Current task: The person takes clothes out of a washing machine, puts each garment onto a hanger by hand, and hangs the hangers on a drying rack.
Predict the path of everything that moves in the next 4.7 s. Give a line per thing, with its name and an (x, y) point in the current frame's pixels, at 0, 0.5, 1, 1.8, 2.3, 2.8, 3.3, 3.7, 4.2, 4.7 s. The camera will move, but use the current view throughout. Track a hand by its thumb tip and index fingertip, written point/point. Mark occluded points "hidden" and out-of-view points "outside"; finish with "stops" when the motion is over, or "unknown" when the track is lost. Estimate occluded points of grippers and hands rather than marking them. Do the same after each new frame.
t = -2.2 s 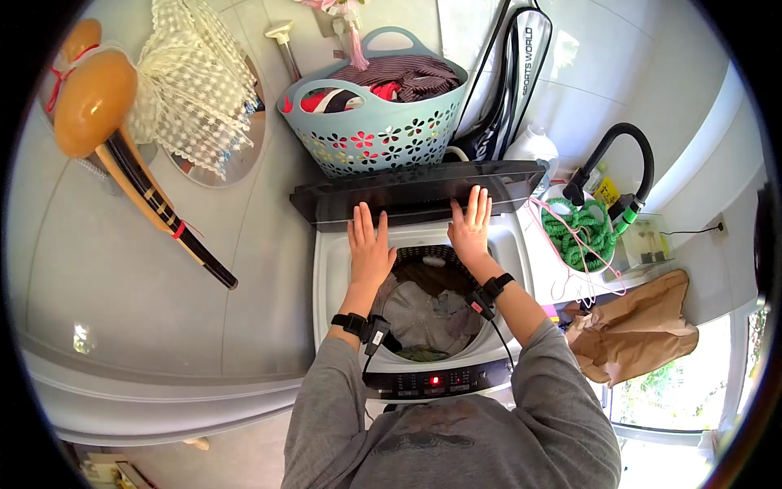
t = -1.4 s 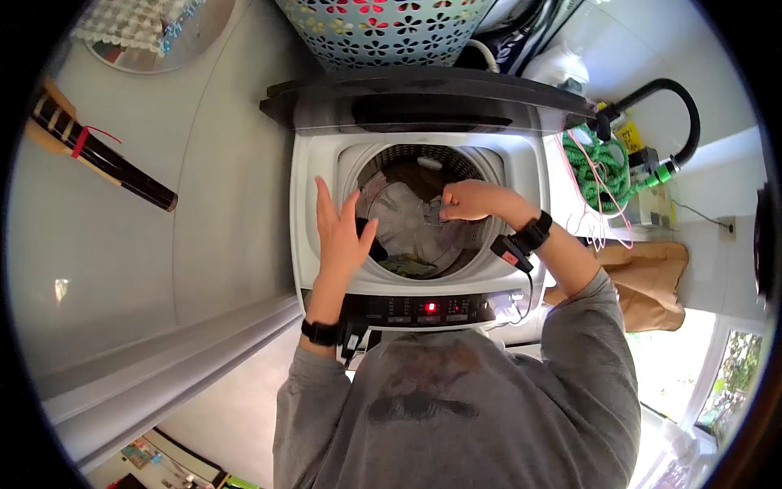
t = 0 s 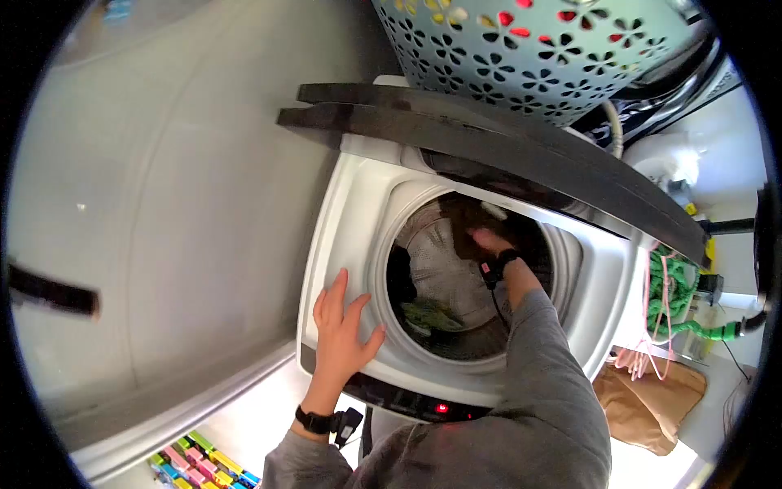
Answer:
brown shorts: (470, 224) (406, 350) hidden (555, 461) (567, 452) (567, 450) (544, 472) outside outside hidden
pink wire hanger: (654, 312) (654, 312) (654, 312) (654, 312) (658, 314) (682, 349) outside outside outside outside
right hand: (467, 226)/(470, 222) (612, 304)/(552, 259) unknown

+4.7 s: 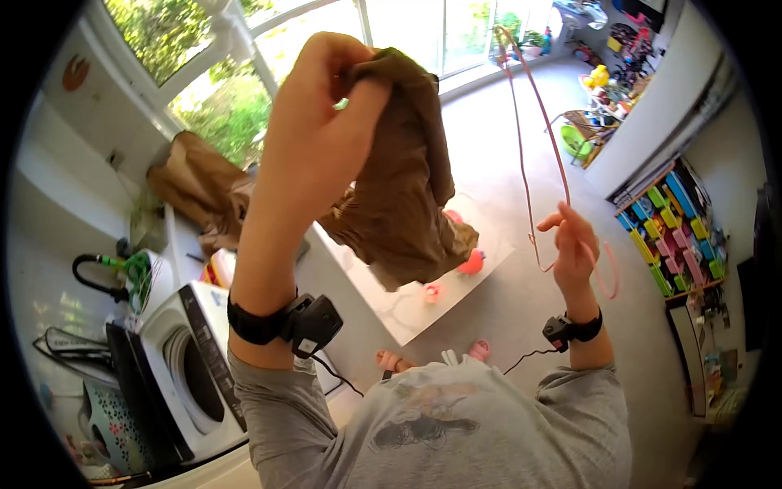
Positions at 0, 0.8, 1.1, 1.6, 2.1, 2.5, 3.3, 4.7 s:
brown shorts: (397, 177) (631, 219) (635, 189) (617, 130) (619, 85) (598, 85) (554, 46) (555, 37)
pink wire hanger: (544, 165) (665, 193) (646, 183) (689, 129) (628, 70) (604, 72) (558, 33) (561, 22)
left hand: (377, 66)/(371, 50) (659, 172)/(656, 171) (640, 146)/(637, 144) (630, 112)/(625, 105) (616, 54)/(612, 50) (559, 49)/(556, 49) (536, 34)/(532, 32) (532, 21)/(530, 20)
right hand: (563, 221)/(558, 200) (635, 201)/(640, 197) (644, 195)/(639, 194) (702, 161)/(695, 149) (644, 96)/(637, 108) (611, 79)/(614, 89) (559, 38)/(565, 46) (565, 28)/(562, 31)

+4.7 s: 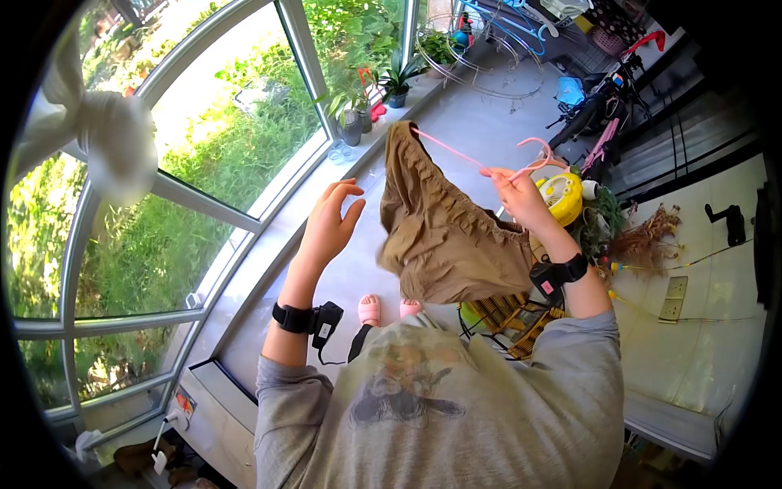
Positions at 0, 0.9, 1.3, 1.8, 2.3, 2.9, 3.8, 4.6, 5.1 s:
brown shorts: (446, 226) (382, 187) (400, 151) (390, 164) (346, 219) (436, 256) (421, 195) (445, 226) (469, 199)
pink wire hanger: (483, 169) (392, 87) (385, 74) (379, 73) (389, 102) (442, 180) (502, 148) (501, 188) (536, 191)
left hand: (361, 200)/(357, 190) (342, 145)/(350, 138) (333, 131)/(341, 126) (337, 138)/(344, 132) (318, 137)/(328, 126) (344, 142)/(354, 135) (335, 134)/(342, 119) (444, 270)/(446, 268) (446, 240)/(455, 236)
right hand: (494, 172)/(482, 174) (395, 115)/(397, 84) (345, 209)/(343, 198) (366, 250)/(365, 237) (382, 202)/(377, 169) (461, 183)/(453, 174) (508, 157)/(499, 160) (495, 189)/(494, 179) (540, 194)/(539, 183)

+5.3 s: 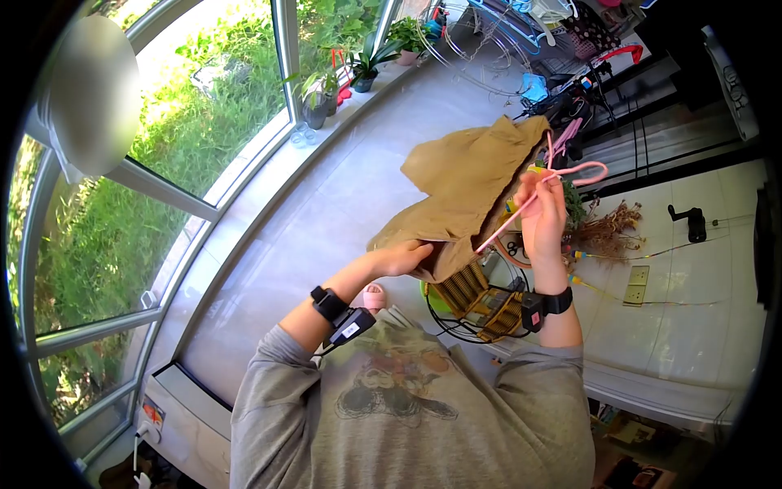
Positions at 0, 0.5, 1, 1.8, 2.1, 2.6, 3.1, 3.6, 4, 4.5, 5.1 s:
brown shorts: (462, 196) (447, 224) (518, 172) (631, 159) (642, 113) (601, 59) (567, 15) (552, 13) (553, 19) outside outside
pink wire hanger: (538, 183) (481, 172) (524, 136) (695, 124) (703, 91) (625, 25) outside outside outside outside outside
left hand: (424, 241)/(429, 246) (390, 199)/(391, 193) (360, 92)/(367, 92) (576, 26)/(580, 5) (532, 4)/outside outside outside outside outside outside outside
right hand: (540, 181)/(539, 167) (483, 179)/(495, 153) (525, 220)/(535, 205) (693, 230)/(698, 229) (706, 176)/(710, 177) (648, 75)/(650, 77) (581, 25)/(583, 26) (571, 26)/(571, 25) (564, 24)/(569, 23) (519, 11)/(517, 15) (527, 1)/(526, 2)

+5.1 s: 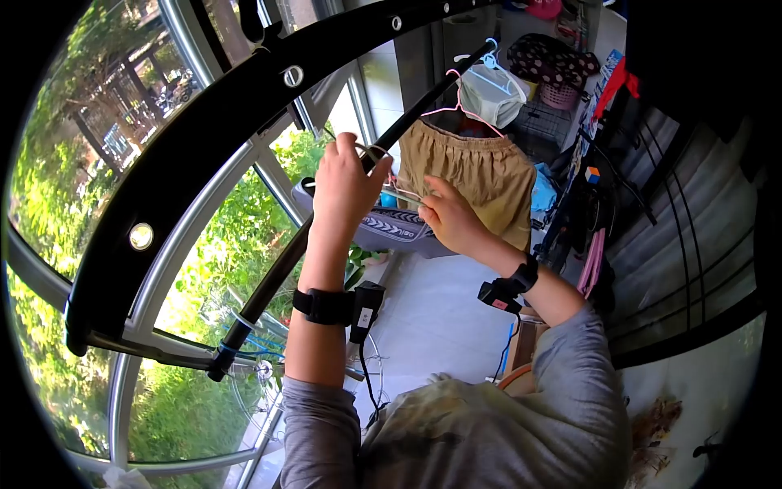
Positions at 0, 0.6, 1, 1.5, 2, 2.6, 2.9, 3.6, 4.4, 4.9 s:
pale pink wire hanger: (393, 189) (387, 190) (402, 225) (407, 228) (407, 228) (407, 228) (407, 228) (407, 228) (457, 259) (470, 476)
green hanger with gray underwear: (391, 227) (391, 227) (419, 290) (544, 263) (506, 294) (545, 256) (527, 227) (456, 186) stops
left hand: (385, 158)/(343, 137) (367, 152)/(344, 143) (367, 169)/(359, 146) (411, 152)/(400, 114) (572, 251)/(583, 209) (548, 179)/(536, 144) (510, 147)/(491, 116) (407, 172)/(379, 167) (452, 178)/(419, 160) (567, 435)/(552, 412)
right hand: (419, 208)/(423, 205) (385, 223)/(389, 223) (465, 264)/(464, 259) (567, 198)/(565, 181) (520, 203)/(518, 187) (615, 232)/(580, 246) (584, 237)/(585, 225) (506, 193)/(507, 183) (435, 292)/(424, 286) (489, 436)/(484, 428)

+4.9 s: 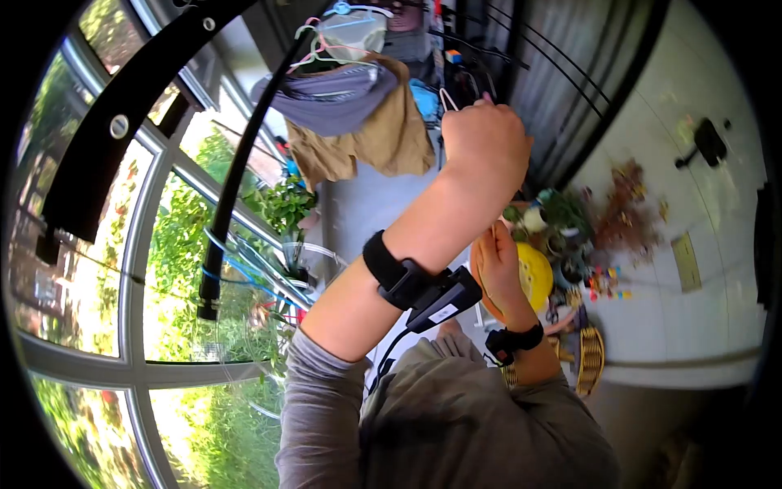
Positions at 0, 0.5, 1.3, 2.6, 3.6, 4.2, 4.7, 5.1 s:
pale pink wire hanger: (470, 183) (634, 380) hidden hidden hidden hidden hidden hidden
left hand: (522, 137)/(493, 127) (642, 343)/(642, 318) outside unknown
right hand: (481, 228)/(472, 225) (597, 390)/(597, 378) outside unknown

